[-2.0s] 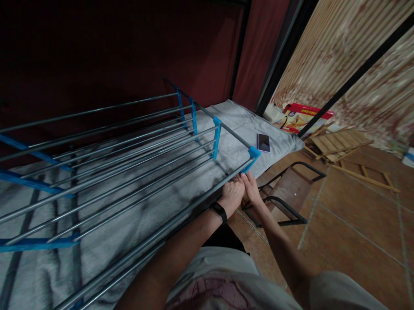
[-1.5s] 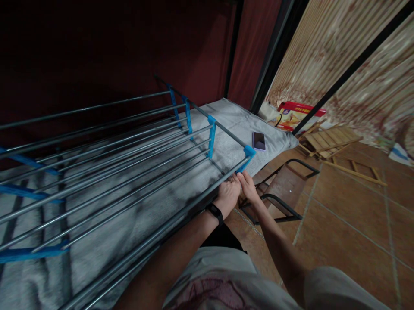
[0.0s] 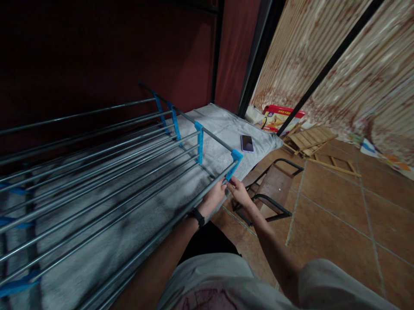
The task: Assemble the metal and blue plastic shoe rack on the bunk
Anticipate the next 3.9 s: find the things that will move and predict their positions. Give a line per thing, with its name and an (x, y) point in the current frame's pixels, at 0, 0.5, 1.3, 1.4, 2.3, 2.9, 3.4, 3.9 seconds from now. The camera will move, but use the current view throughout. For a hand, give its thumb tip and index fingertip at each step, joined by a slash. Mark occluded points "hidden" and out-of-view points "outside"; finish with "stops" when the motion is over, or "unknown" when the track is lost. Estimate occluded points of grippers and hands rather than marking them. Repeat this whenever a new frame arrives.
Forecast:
metal shoe rack with blue plastic connectors: (113, 191) (113, 191) (114, 192) (113, 192) (113, 189) (104, 193) (123, 192) (137, 188)
left hand: (225, 185)/(227, 179) (225, 185)/(227, 180) (225, 185)/(228, 179) (225, 185)/(228, 179) (210, 201)/(210, 191) (182, 229)/(184, 219) (181, 237)/(187, 226) (172, 245)/(180, 236)

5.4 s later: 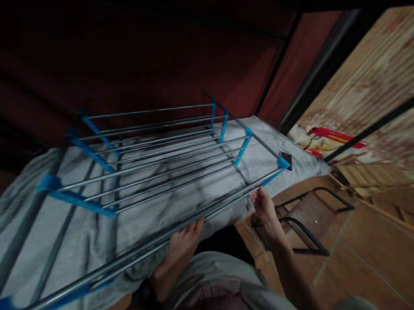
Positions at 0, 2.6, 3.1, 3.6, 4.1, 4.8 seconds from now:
metal shoe rack with blue plastic connectors: (168, 172) (182, 174) stops
left hand: (194, 229)/(204, 216) (199, 231)/(206, 221) (184, 242)/(190, 232) (179, 245)/(183, 236) (139, 290)/(143, 281) (104, 286)/(108, 280)

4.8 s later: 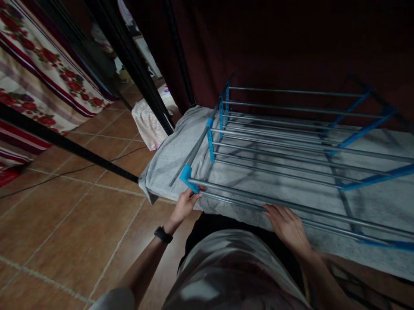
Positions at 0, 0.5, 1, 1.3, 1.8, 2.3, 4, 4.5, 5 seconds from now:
metal shoe rack with blue plastic connectors: (279, 157) (279, 156) (279, 156) (278, 156) (278, 156) (277, 156) (274, 156) (264, 152) (265, 151)
right hand: (266, 216)/(263, 208) (268, 216)/(264, 208) (267, 215)/(264, 208) (267, 214)/(264, 208) (267, 213)/(263, 206) (253, 217)/(249, 210) (251, 211)/(248, 209) (250, 211)/(252, 207) (252, 209)/(252, 208)

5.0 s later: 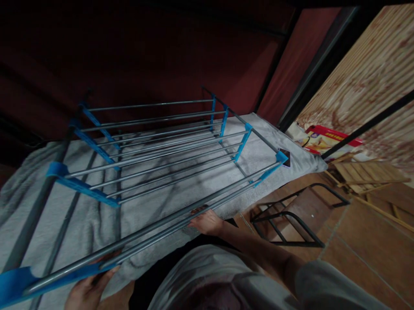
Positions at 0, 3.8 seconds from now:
left hand: (113, 268)/(118, 260) (161, 246)/(170, 230)
right hand: (188, 228)/(189, 225) (228, 206)/(222, 217)

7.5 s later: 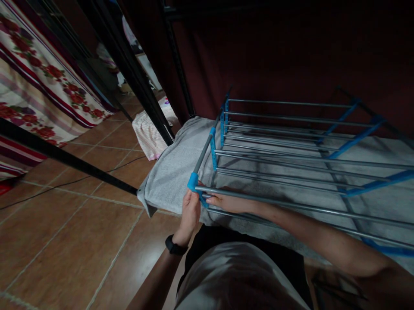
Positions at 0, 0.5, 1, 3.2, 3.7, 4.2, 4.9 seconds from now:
metal shoe rack with blue plastic connectors: (278, 166) (277, 167) (280, 168) (264, 163) (268, 161) (267, 158) (270, 157)

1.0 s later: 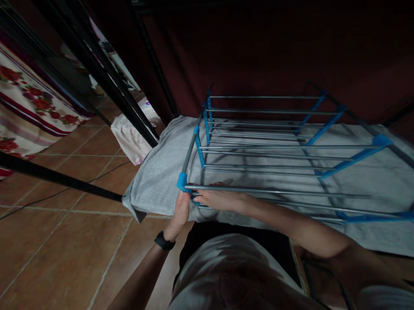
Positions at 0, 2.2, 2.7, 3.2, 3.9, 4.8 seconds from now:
metal shoe rack with blue plastic connectors: (262, 159) (248, 156) (251, 154) (250, 151) (253, 150) (249, 151)
right hand: (193, 201)/(191, 195) (305, 213)/(304, 218) (313, 212)/(309, 217) (305, 213)/(295, 212) (364, 217)/(356, 209) (368, 215)/(358, 217)

